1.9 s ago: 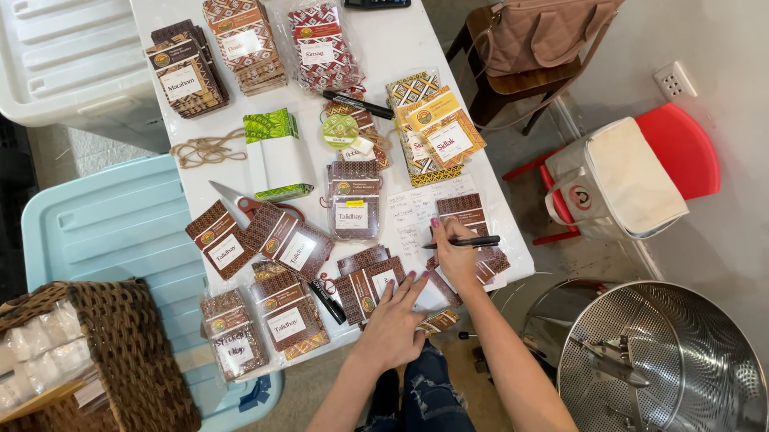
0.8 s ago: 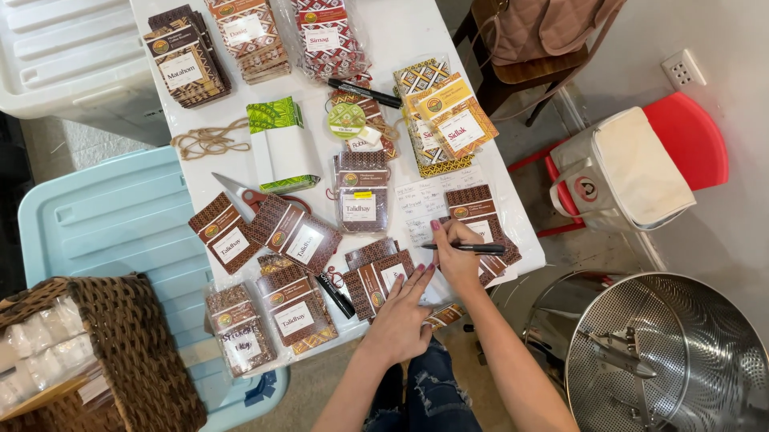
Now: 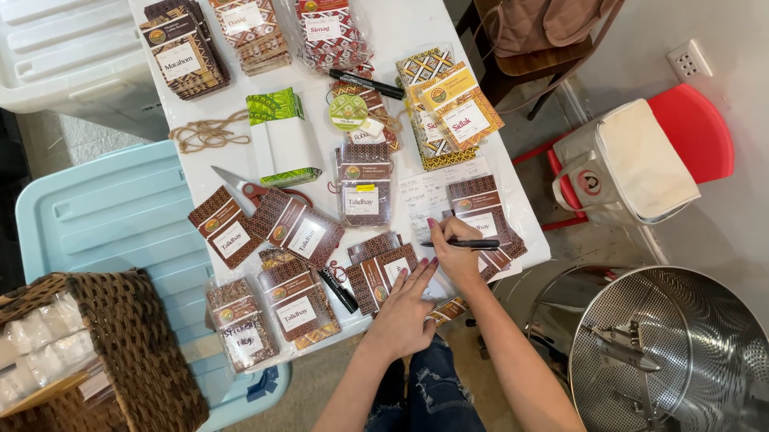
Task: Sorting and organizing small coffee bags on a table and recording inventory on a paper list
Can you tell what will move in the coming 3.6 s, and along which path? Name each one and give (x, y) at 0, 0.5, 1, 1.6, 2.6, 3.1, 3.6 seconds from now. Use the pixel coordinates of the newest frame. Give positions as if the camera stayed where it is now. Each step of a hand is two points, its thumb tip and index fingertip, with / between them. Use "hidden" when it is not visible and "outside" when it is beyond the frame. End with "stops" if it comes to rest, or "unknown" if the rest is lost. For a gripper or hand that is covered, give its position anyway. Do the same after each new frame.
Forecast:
black ballpoint pen: (463, 244) (461, 244) (462, 244) (463, 246) (469, 247) (470, 245) (481, 236)
right hand: (432, 221)/(449, 246) (435, 220)/(451, 246) (438, 220)/(454, 246) (441, 220)/(455, 246) (449, 219)/(461, 248) (453, 221)/(466, 247) (455, 207)/(467, 240)

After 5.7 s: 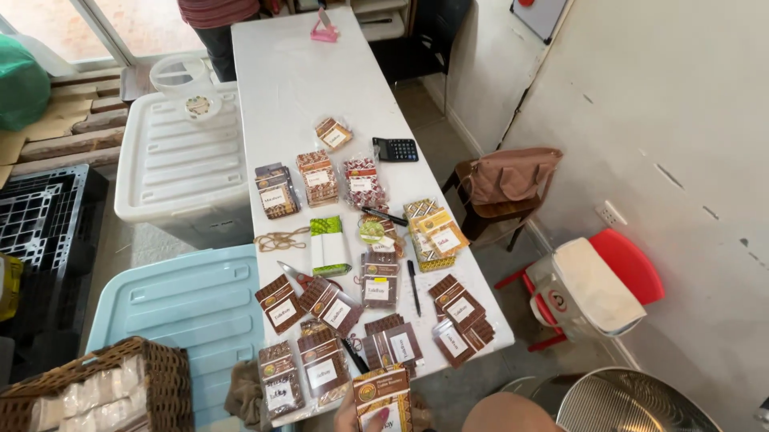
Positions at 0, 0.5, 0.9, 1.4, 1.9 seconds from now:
bunch of orange and brown Talidhay packets: (383, 402) (390, 380) (389, 372) (383, 363) (384, 359)
left hand: (386, 410)/(378, 389) (394, 380)/(391, 365) (393, 373)/(389, 356) (389, 363)/(383, 348) (388, 358)/(384, 346)

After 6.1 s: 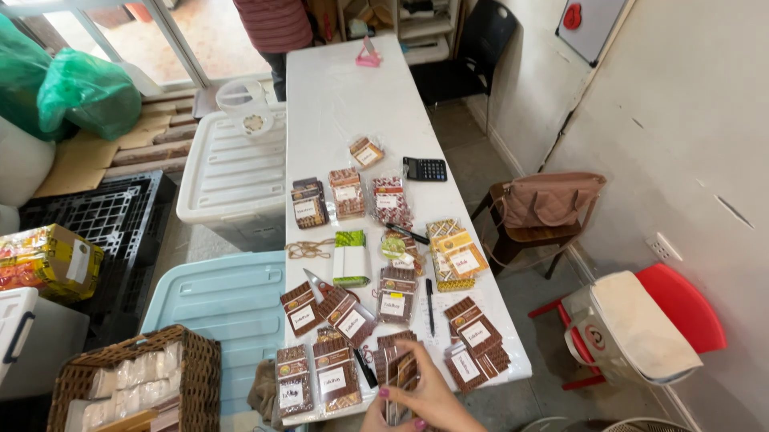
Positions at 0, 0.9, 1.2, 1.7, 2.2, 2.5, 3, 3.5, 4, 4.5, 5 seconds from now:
bunch of orange and brown Talidhay packets: (396, 382) (398, 355) (398, 354) (402, 356) (401, 358) (401, 363) (399, 367) stops
left hand: (427, 421)/(389, 390) (393, 370)/(399, 359) (392, 369)/(394, 356) (393, 372)/(397, 360) (392, 376)/(394, 368) (395, 377)/(378, 380) (396, 390)/(381, 372) (399, 390)/(387, 368) (392, 382)/(378, 373) (392, 384)/(381, 375) (384, 372)/(392, 372)
right hand: (381, 388)/(392, 344) (415, 347)/(410, 338) (415, 343)/(407, 333) (420, 344)/(411, 337) (431, 343)/(422, 336) (428, 348)/(425, 342) (429, 350)/(423, 344) (427, 349)/(422, 343) (430, 346)/(427, 341) (431, 346)/(426, 341) (424, 351)/(428, 344)

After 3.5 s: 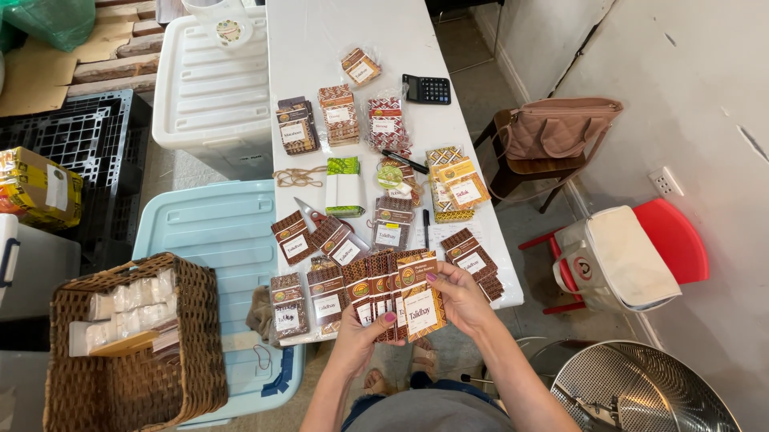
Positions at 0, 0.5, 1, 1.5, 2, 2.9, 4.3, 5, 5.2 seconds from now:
bunch of orange and brown Talidhay packets: (396, 295) (397, 295) (398, 294) (398, 298) (399, 294) (397, 302) (398, 331) (388, 298) (374, 292)
left hand: (395, 316)/(383, 296) (388, 308)/(374, 300) (388, 310)/(376, 302) (380, 299)/(388, 299) (382, 298)/(372, 325) (368, 295)/(388, 287) (394, 334)/(392, 327) (382, 296)/(381, 291) (366, 291)/(363, 281)
right hand: (425, 278)/(419, 272) (428, 275)/(424, 271) (428, 275)/(424, 270) (422, 280)/(426, 273) (429, 279)/(441, 269) (415, 285)/(424, 271) (449, 269)/(463, 230) (462, 284)/(501, 278) (462, 282)/(502, 281)

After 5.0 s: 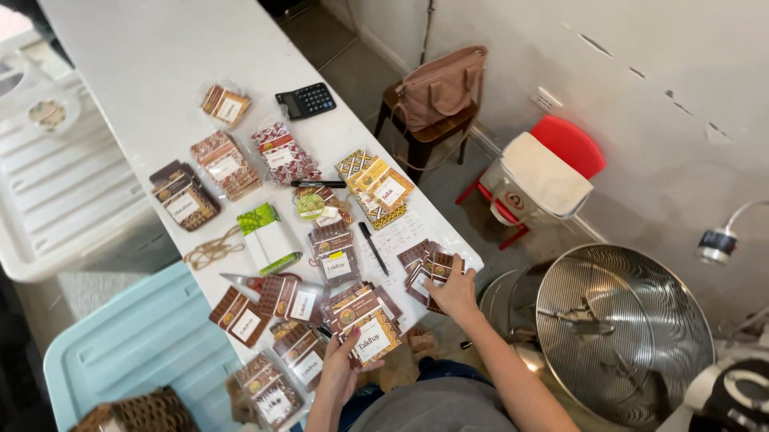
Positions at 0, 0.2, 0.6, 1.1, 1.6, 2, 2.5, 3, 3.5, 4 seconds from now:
bunch of orange and brown Talidhay packets: (364, 329) (348, 329) (336, 341) (334, 350) (352, 348) (354, 344) (359, 342) (367, 344) (363, 353) (294, 422)
small pile of dark brown packets: (429, 271) (429, 270) (429, 269) (429, 267) (430, 268) (423, 265) (424, 267) (428, 266) (375, 359) (308, 426)
left hand: (358, 331)/(354, 324) (340, 334)/(332, 323) (330, 343)/(329, 334) (326, 352)/(327, 345) (343, 348)/(343, 341) (349, 345)/(348, 342) (354, 347)/(353, 348) (365, 358)/(324, 342) (366, 362)/(359, 347) outside/(293, 424)
right hand: (425, 278)/(457, 254) (425, 277)/(458, 257) (420, 271)/(458, 257) (411, 262)/(455, 249) (415, 268)/(459, 246) (415, 283)/(421, 244) (411, 284)/(429, 234) (432, 263)/(430, 247) (371, 350)/(359, 330) (290, 325)/(279, 278)

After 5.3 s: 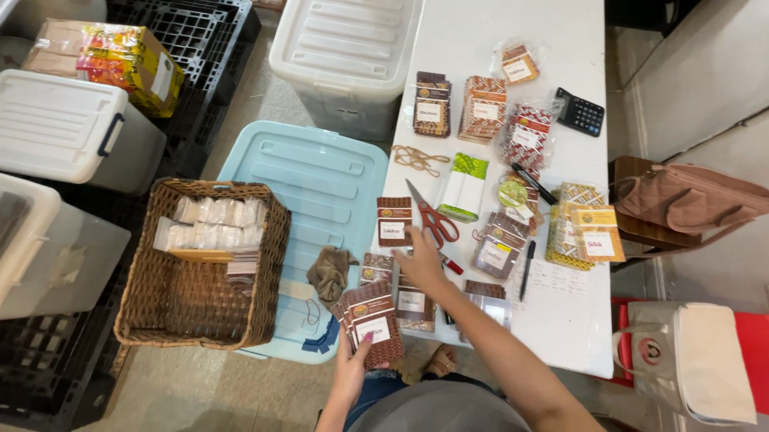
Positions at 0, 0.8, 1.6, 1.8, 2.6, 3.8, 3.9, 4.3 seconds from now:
bunch of orange and brown Talidhay packets: (367, 322) (316, 279) (352, 245) (351, 267) (366, 277) (396, 337) (399, 342) (429, 341)
small pile of dark brown packets: (375, 329) (326, 287) hidden hidden hidden hidden hidden hidden
brown Talidhay packet: (394, 222) (377, 217) (359, 247) (359, 267) (371, 283) hidden hidden hidden
brown Talidhay packet with gold logo: (415, 296) (415, 296) (413, 289) (412, 286) (413, 287) (403, 344) (407, 348) hidden
dark brown white-labelled packet: (490, 312) (490, 312) (490, 312) (490, 312) (490, 312) (472, 312) (477, 314) (451, 342)
left hand: (369, 333)/(351, 311) (320, 295)/(305, 273) (358, 254)/(335, 229) (361, 273)/(339, 253) (374, 292)/(357, 263) (403, 348)/(380, 320) (405, 353)/(380, 325) (436, 358)/(416, 327)
right hand: (392, 251)/(402, 230) (378, 221)/(392, 187) (408, 297)/(434, 268) (398, 301)/(428, 265) (414, 293)/(432, 268) (473, 340)/(471, 294) (473, 340)/(478, 296) (441, 361)/(460, 321)

